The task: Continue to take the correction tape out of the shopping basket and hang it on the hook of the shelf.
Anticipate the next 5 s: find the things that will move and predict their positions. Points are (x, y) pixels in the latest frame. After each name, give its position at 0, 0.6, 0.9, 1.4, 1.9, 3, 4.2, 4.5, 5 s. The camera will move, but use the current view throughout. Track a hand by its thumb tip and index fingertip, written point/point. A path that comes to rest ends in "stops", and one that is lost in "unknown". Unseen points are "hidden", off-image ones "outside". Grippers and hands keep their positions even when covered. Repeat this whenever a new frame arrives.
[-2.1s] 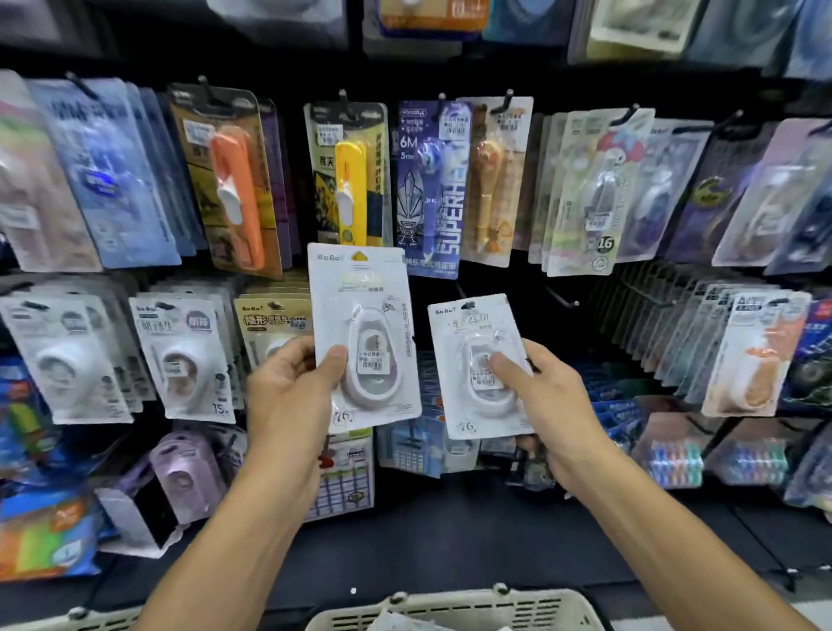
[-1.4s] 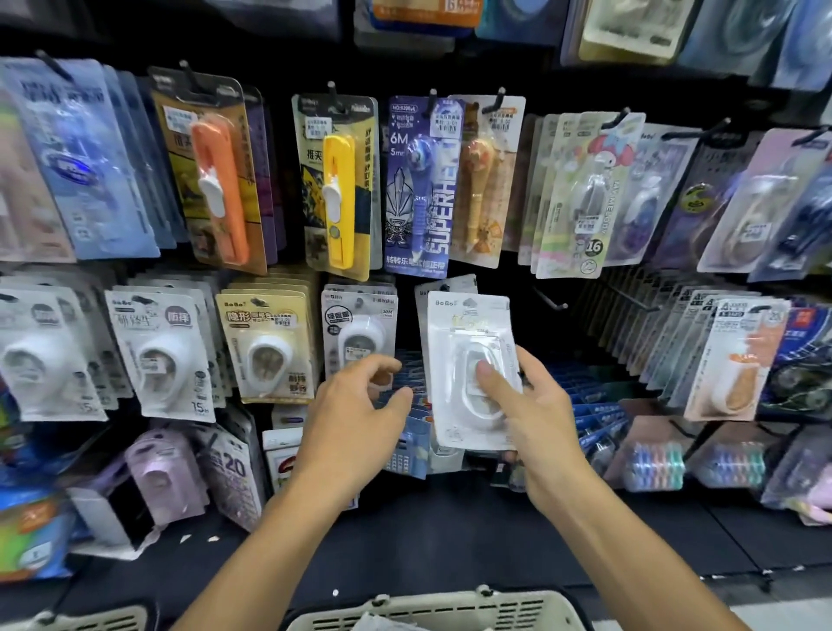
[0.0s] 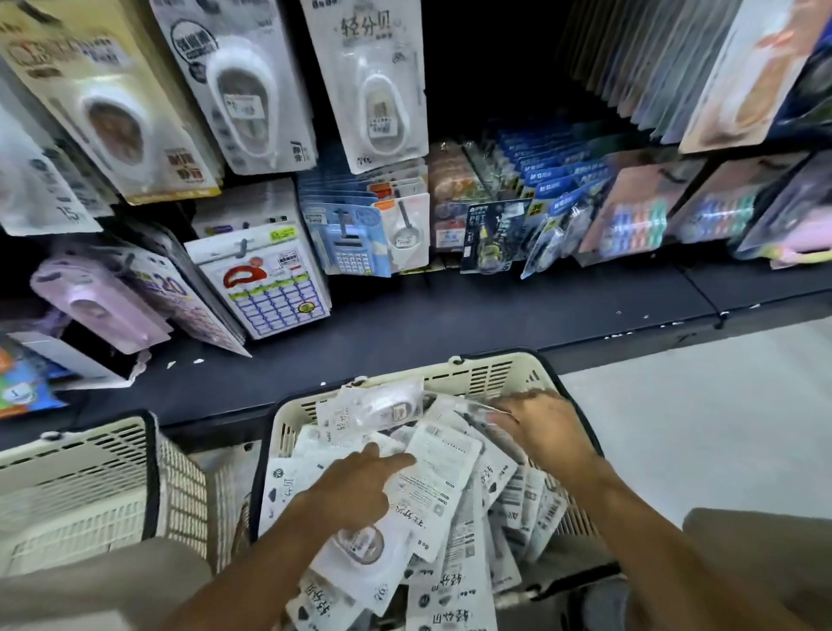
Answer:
white correction tape pack: hidden hidden hidden (472, 392) (397, 308) (405, 73) outside hidden hidden
white correction tape pack: hidden (521, 395) (520, 403) (564, 370) (454, 148) (199, 158) (297, 165) (371, 81) (374, 72)
white correction tape pack: hidden (468, 351) (467, 363) (494, 323) (351, 161) (102, 81) (224, 75) (233, 137) (271, 128)
left hand: (373, 496)/(419, 457) (412, 516)/(476, 481) (432, 507)/(471, 460) (457, 358)/(467, 372) (393, 185)/(400, 183) (65, 37)/(83, 29) (218, 51)/(235, 50) (157, 39)/outside (229, 50)/outside
right hand: (484, 408)/(498, 408) (496, 367)/(528, 376) (490, 378)/(497, 379) (515, 345)/(584, 339) (497, 51)/(452, 107) (494, 124)/(493, 135) (292, 214)/(301, 166) (373, 86)/(375, 74) (370, 103)/(407, 82)

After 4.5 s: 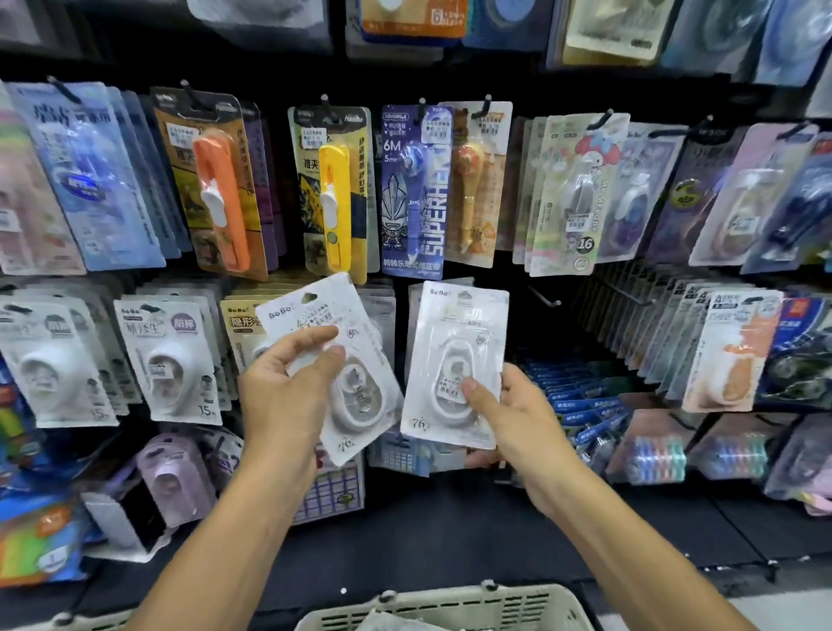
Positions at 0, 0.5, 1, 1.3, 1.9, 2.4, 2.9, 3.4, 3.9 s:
white correction tape pack: (456, 366) (455, 354) (408, 370) hidden hidden hidden hidden hidden hidden
white correction tape pack: (341, 368) (368, 363) (460, 371) (443, 352) stops
left hand: (340, 345)/(337, 332) (375, 348)/(377, 324) (395, 385)/(383, 322) (390, 396)/(383, 337) outside outside outside outside outside
right hand: (462, 377)/(462, 368) (456, 382)/(478, 364) (473, 384)/(465, 379) (472, 411)/(491, 386) outside outside outside outside outside

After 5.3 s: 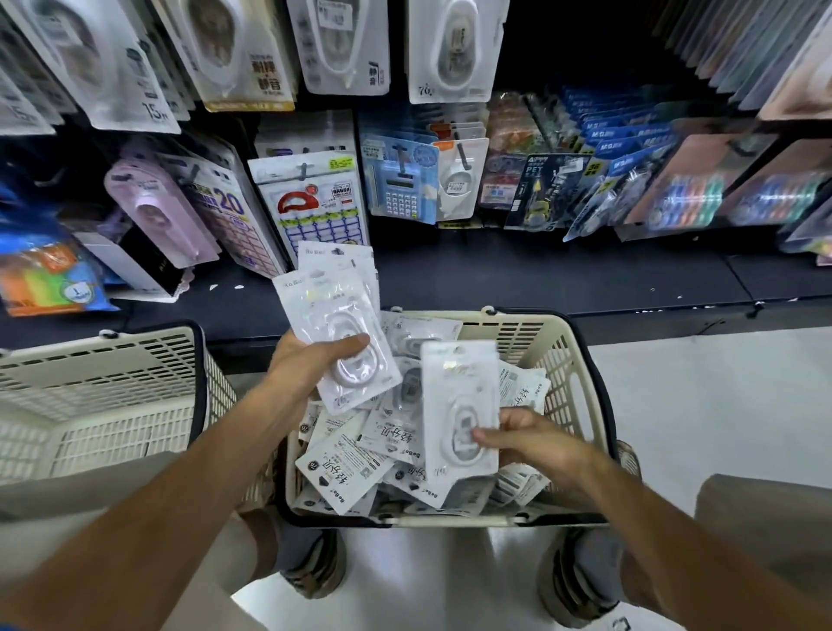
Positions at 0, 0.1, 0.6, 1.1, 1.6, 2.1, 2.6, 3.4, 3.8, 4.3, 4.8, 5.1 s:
white correction tape pack: hidden hidden hidden (409, 429) (443, 361) outside outside outside outside outside hidden hidden
white correction tape pack: (460, 410) (467, 364) (359, 353) (312, 349) (332, 318) outside outside outside outside outside outside outside
white correction tape pack: (338, 336) (349, 353) (351, 433) (312, 424) (339, 395) (339, 139) (332, 113) (316, 83) (330, 84) (336, 95) outside outside
left hand: (373, 346)/(351, 326) (379, 363)/(362, 341) (366, 355)/(364, 341) (335, 354)/(322, 338) (358, 304)/(352, 299) outside outside outside outside outside outside outside
right hand: (472, 431)/(463, 428) (476, 398)/(463, 398) (416, 346)/(401, 378) (439, 410)/(376, 380) (451, 384)/(475, 347) outside/(542, 38) outside/(495, 22) outside/(496, 8) outside outside outside (495, 2)/(487, 3)

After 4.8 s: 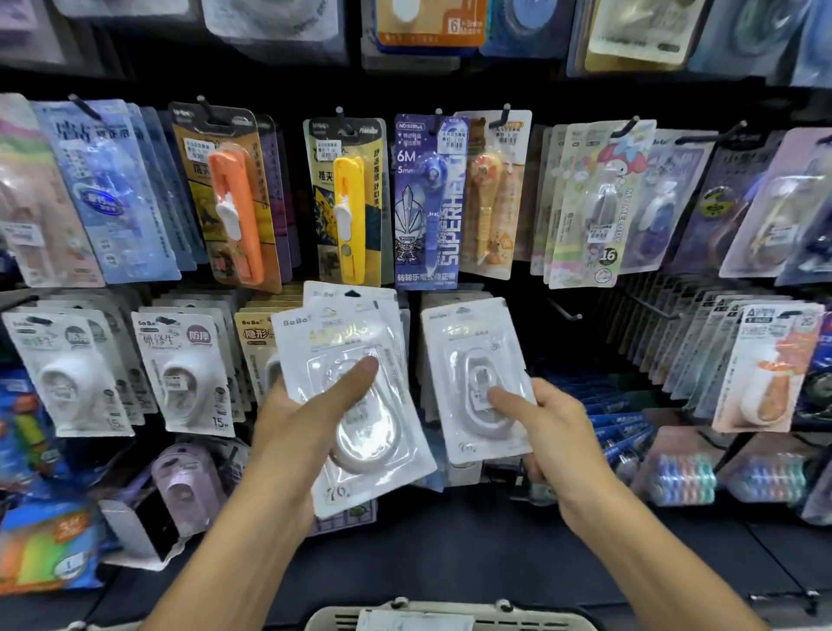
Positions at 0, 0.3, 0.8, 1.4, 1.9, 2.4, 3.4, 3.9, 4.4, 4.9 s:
white correction tape pack: (478, 380) (473, 384) (499, 385) (477, 347) hidden hidden hidden hidden hidden hidden
white correction tape pack: (354, 406) (366, 405) (366, 407) (402, 426) (485, 387) (474, 339) hidden hidden hidden hidden
white correction tape pack: (354, 294) (369, 293) (371, 295) (430, 328) (362, 375) (426, 403) (473, 390) (479, 388) (466, 368) hidden
white correction tape pack: hidden hidden hidden hidden (373, 470) (369, 383) (357, 373) (358, 367) (372, 379) (452, 386)
left hand: (385, 365)/(351, 346) (388, 364)/(362, 344) (394, 368)/(364, 347) (431, 393)/(410, 373) (374, 375)/(357, 358) (414, 411)/(412, 383) (362, 382)/(356, 359) (360, 371)/(350, 349) (368, 381)/(362, 359) (442, 399)/(446, 369)
right hand: (489, 393)/(484, 392) (485, 395)/(480, 402) (513, 390)/(511, 403) (418, 423)/(432, 402) (500, 368)/(518, 372) (445, 393)/(471, 365) (488, 397)/(490, 381) (491, 402)/(491, 385) (475, 378)/(479, 364) (441, 412)/(443, 375)

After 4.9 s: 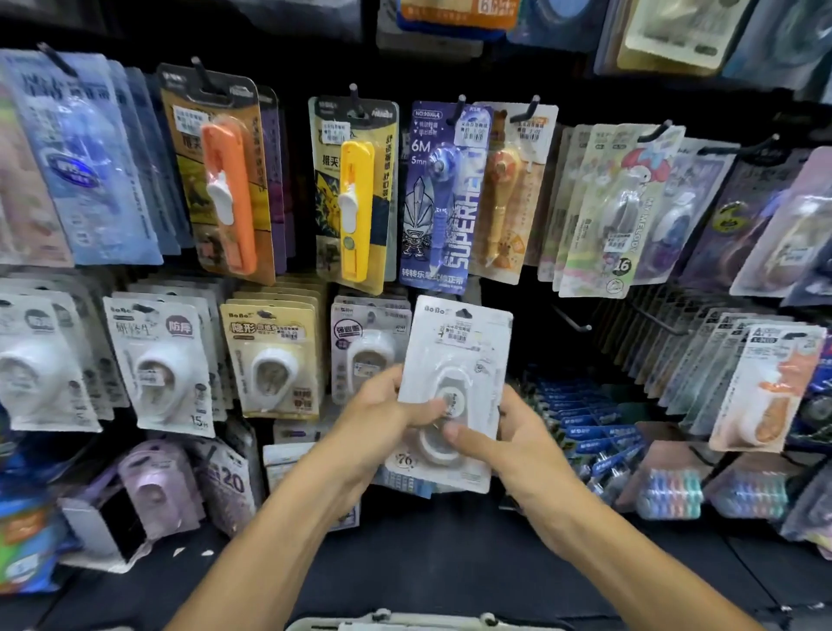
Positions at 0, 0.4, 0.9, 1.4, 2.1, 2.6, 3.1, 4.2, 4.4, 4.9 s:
white correction tape pack: (450, 393) (476, 380) (449, 365) stops
left hand: (444, 409)/(449, 378) (415, 387)/(383, 342) (403, 398)/(376, 341) outside outside outside outside outside outside outside
right hand: (445, 425)/(446, 383) (483, 386)/(481, 375) (487, 393)/(515, 377) outside outside outside outside outside outside outside

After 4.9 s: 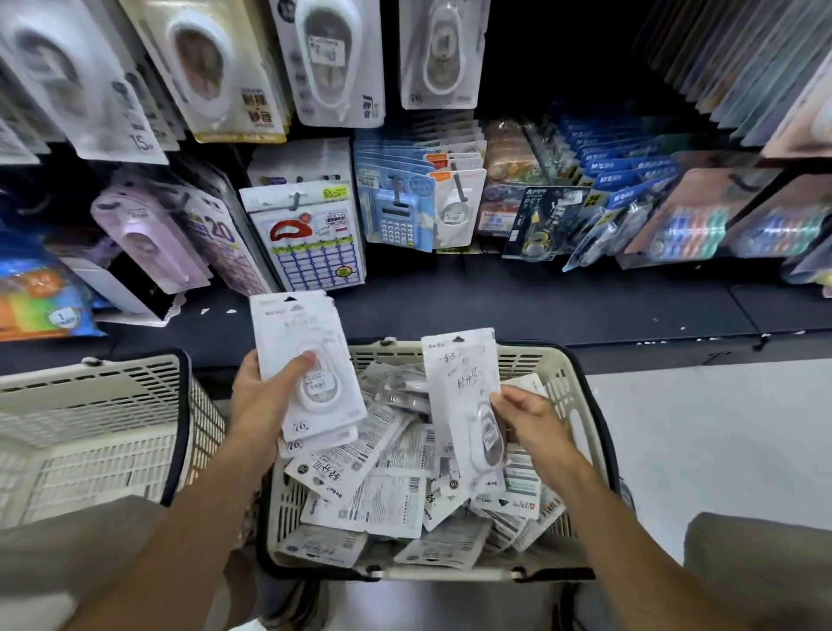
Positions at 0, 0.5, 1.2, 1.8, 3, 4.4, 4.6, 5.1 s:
white correction tape pack: (465, 410) (401, 405) (521, 46) (491, 16) hidden hidden hidden hidden
white correction tape pack: (307, 364) (360, 409) (338, 40) outside (452, 2) outside outside hidden
white correction tape pack: hidden hidden outside outside outside outside outside (343, 1)
white correction tape pack: hidden hidden hidden (251, 142) (285, 171) (318, 173) (319, 170) (334, 185)
left hand: (317, 364)/(293, 350) (385, 386)/(393, 383) outside outside outside outside outside (378, 2)/outside
right hand: (488, 401)/(473, 398) (413, 359)/(409, 373) (543, 50)/(529, 60) (510, 13)/(539, 14) (498, 32)/(530, 25) (550, 44)/(557, 16) (526, 32)/(551, 22) (448, 27)/(433, 64)

